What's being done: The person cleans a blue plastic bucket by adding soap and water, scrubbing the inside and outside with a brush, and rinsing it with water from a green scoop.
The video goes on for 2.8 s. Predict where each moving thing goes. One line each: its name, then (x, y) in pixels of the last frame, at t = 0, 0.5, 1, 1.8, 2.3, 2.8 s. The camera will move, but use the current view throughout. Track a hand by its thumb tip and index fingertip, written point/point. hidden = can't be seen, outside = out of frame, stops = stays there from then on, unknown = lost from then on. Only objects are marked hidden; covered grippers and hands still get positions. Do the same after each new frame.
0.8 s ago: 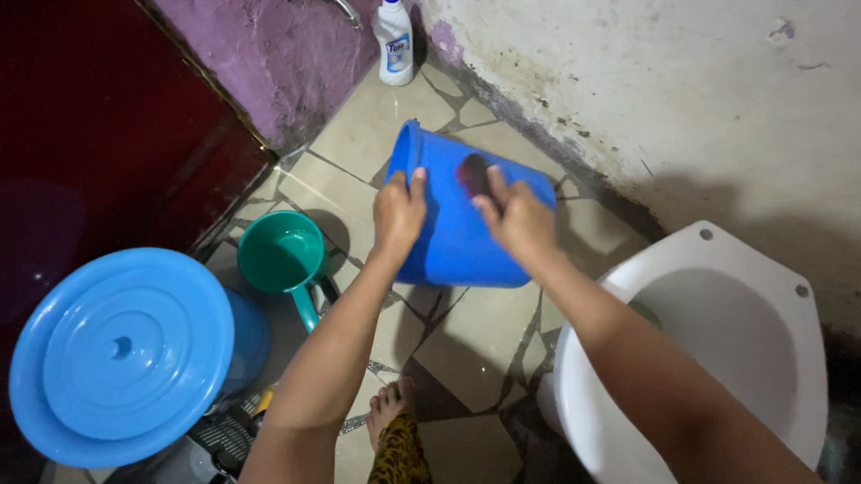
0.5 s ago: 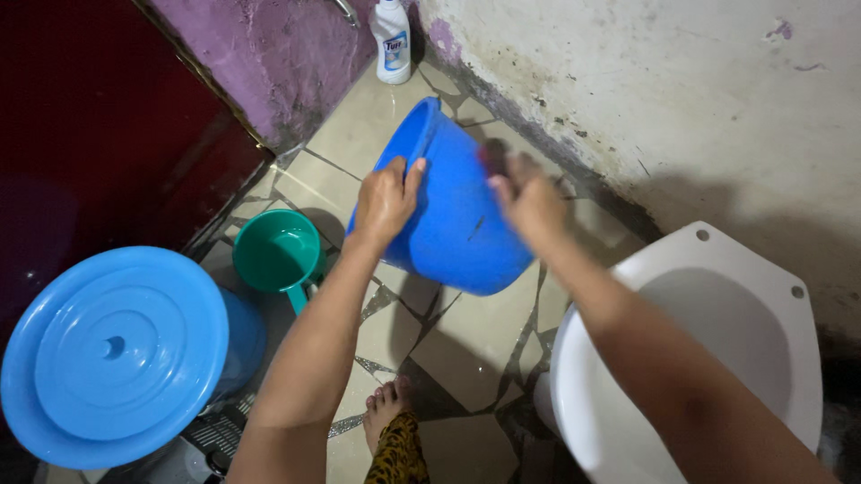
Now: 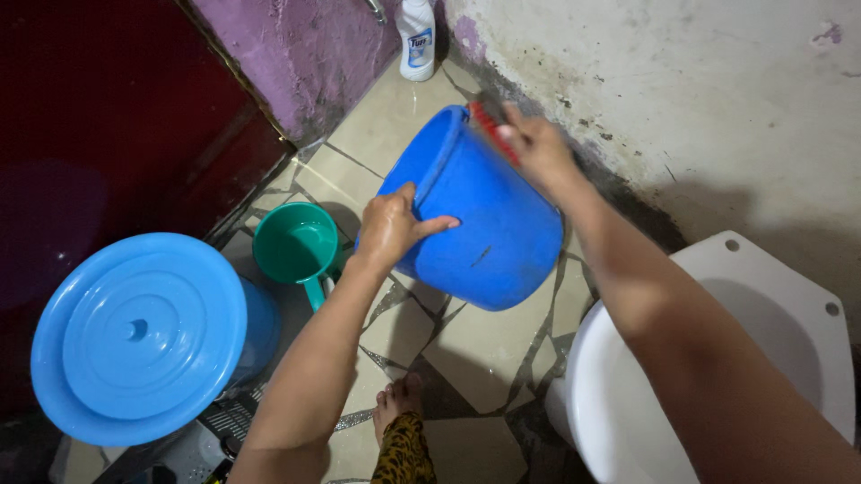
dark scrub brush with red bristles: (495, 129) (467, 135) (466, 157) (451, 123) (459, 109) (473, 164)
left hand: (455, 227)/(410, 210) (457, 233)/(413, 221) (463, 225)/(419, 210) (427, 232)/(410, 163) (448, 230)/(417, 209) (455, 221)/(419, 201)
right hand: (502, 127)/(505, 113) (477, 156)/(479, 124) (479, 177)/(479, 142) (452, 143)/(458, 109) (458, 126)/(466, 97) (483, 193)/(489, 159)

